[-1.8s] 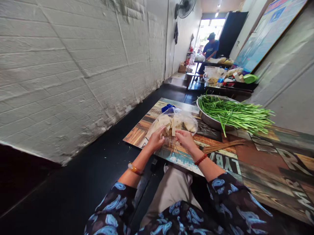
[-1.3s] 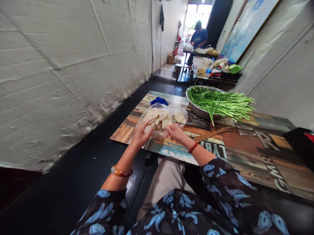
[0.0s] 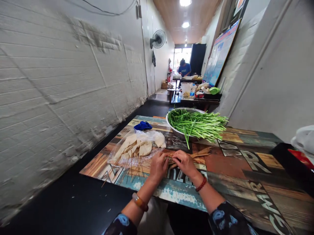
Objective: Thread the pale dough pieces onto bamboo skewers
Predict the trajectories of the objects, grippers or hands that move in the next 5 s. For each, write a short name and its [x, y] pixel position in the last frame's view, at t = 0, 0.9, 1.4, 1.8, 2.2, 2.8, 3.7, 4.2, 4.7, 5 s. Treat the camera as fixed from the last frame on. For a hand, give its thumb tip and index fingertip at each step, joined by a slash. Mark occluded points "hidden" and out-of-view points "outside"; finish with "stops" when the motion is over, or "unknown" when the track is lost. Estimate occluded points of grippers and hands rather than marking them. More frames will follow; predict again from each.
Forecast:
bamboo skewer: hidden hidden hidden [169, 161] [165, 156] [164, 159] [190, 141] [177, 153] [173, 143] [174, 145]
left hand: [167, 158]/[169, 157] [171, 161]/[172, 164] [172, 160]/[171, 164] [155, 164]/[156, 168] [138, 163]/[139, 165] [154, 159]/[154, 162] [176, 139]/[176, 130] [157, 138]/[159, 138] [161, 144]/[162, 141] [161, 145]/[163, 143]
right hand: [173, 159]/[171, 160] [177, 160]/[175, 161] [176, 160]/[175, 161] [182, 157]/[181, 158] [192, 153]/[187, 153] [178, 160]/[174, 158] [191, 144]/[188, 143] [182, 158]/[178, 156] [173, 145]/[171, 142] [174, 147]/[173, 144]

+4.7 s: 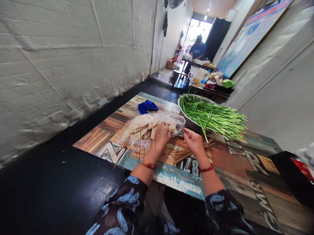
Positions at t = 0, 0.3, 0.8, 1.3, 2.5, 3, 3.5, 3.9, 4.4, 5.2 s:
bamboo skewer: [184, 131] [184, 133] [183, 134] [183, 136] [184, 139] [181, 139] [190, 133] [194, 144] [188, 145] [187, 148]
pale half-round dough piece: [172, 127] [172, 126] [173, 125] [180, 132] [177, 137] [171, 134] [174, 133] [172, 134] [173, 132] [175, 135]
left hand: [170, 130]/[170, 127] [169, 131]/[170, 129] [170, 129]/[172, 128] [180, 138]/[180, 137] [174, 134]/[172, 140] [170, 136]/[167, 133] [174, 136]/[171, 131] [173, 135]/[170, 129] [174, 131]/[172, 126] [177, 134]/[175, 131]
right hand: [184, 134]/[181, 129] [186, 136]/[182, 132] [183, 136]/[180, 132] [181, 133]/[180, 136] [180, 137]/[183, 137] [180, 140]/[177, 142] [189, 133]/[184, 132] [195, 152]/[189, 144] [190, 149]/[182, 140] [190, 154]/[184, 148]

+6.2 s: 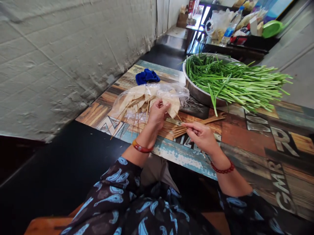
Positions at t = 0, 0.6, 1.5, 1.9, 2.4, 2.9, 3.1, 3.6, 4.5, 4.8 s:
bamboo skewer: [189, 130] [188, 132] [187, 136] [187, 135] [188, 135] [187, 137] [184, 134] [187, 135] [185, 125] [185, 126]
right hand: [187, 130]/[180, 126] [186, 132]/[180, 127] [182, 130]/[177, 126] [181, 128]/[176, 124] [182, 128]/[177, 124] [180, 128]/[176, 124] [179, 128]/[176, 124] [180, 127]/[176, 123] [184, 125]/[179, 122] [185, 125]/[179, 121]

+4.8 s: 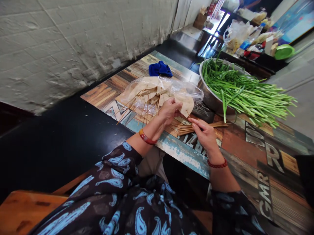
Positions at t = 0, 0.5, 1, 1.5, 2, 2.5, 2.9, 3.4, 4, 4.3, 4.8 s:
bamboo skewer: [193, 125] [193, 125] [193, 126] [194, 131] [195, 134] [194, 129] [194, 128] [194, 129] [198, 139] [197, 140] [194, 140]
pale half-round dough piece: [185, 104] [186, 105] [188, 105] [188, 105] [189, 106] [188, 107] [188, 108] [188, 108] [189, 109] [190, 110] [190, 115]
left hand: [185, 105]/[183, 102] [186, 106]/[184, 105] [189, 105]/[186, 102] [190, 106]/[187, 104] [192, 106]/[190, 103] [186, 102]/[185, 103] [187, 104]/[186, 105] [187, 103]/[184, 102] [188, 107]/[186, 103] [189, 108]/[188, 102] [192, 112]/[189, 107]
right hand: [193, 124]/[188, 119] [193, 124]/[188, 119] [192, 123]/[188, 122] [192, 124]/[188, 124] [192, 124]/[188, 124] [194, 124]/[190, 124] [193, 124]/[188, 123] [192, 125]/[187, 123] [192, 123]/[189, 126] [191, 123]/[189, 127] [191, 125]/[189, 130]

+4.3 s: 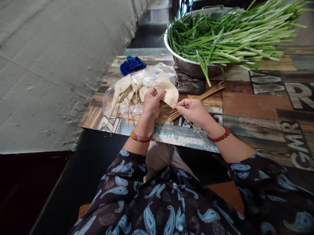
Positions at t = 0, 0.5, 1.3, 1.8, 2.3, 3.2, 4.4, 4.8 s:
bamboo skewer: [187, 120] [186, 121] [188, 121] [183, 114] [182, 113] [179, 112] [179, 124] [180, 126]
pale half-round dough piece: [169, 93] [171, 98] [173, 96] [168, 98] [167, 98] [166, 98] [156, 104] [157, 104]
left hand: [166, 91]/[164, 86] [170, 95]/[166, 90] [173, 95]/[165, 90] [160, 89]/[161, 89] [159, 91]/[161, 90] [159, 92]/[161, 92] [158, 99]/[159, 96] [150, 96]/[156, 94]
right hand: [174, 107]/[176, 111] [175, 108]/[177, 113] [176, 106]/[177, 111] [175, 108]/[175, 112] [175, 108]/[174, 111] [173, 108]/[176, 110] [171, 122]/[176, 124] [171, 122]/[176, 125]

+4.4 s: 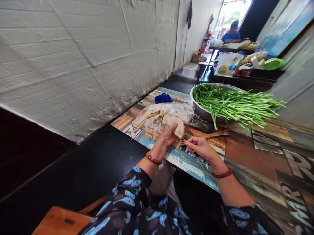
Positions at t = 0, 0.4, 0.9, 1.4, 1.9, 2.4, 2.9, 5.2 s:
bamboo skewer: [189, 148] [190, 149] [189, 147] [190, 147] [194, 145] [188, 141] [173, 126] [161, 128]
pale half-round dough piece: [177, 127] [177, 127] [177, 127] [178, 127] [179, 125] [175, 120] [163, 114] [159, 110]
clear plastic bag of dough pieces: [162, 117] [162, 117] [162, 117] [162, 117] [162, 117] [163, 116] [164, 112] [152, 115]
left hand: [179, 124]/[180, 122] [175, 120]/[179, 120] [175, 121]/[178, 121] [176, 119]/[179, 121] [167, 123]/[169, 123] [164, 116]/[169, 110] [164, 105]/[167, 98] [148, 122]/[150, 114]
right hand: [184, 143]/[186, 147] [184, 143]/[186, 148] [184, 142]/[186, 146] [184, 143]/[185, 146] [187, 139]/[188, 141] [182, 133]/[183, 136] [169, 121]/[171, 126] [161, 121]/[162, 126]

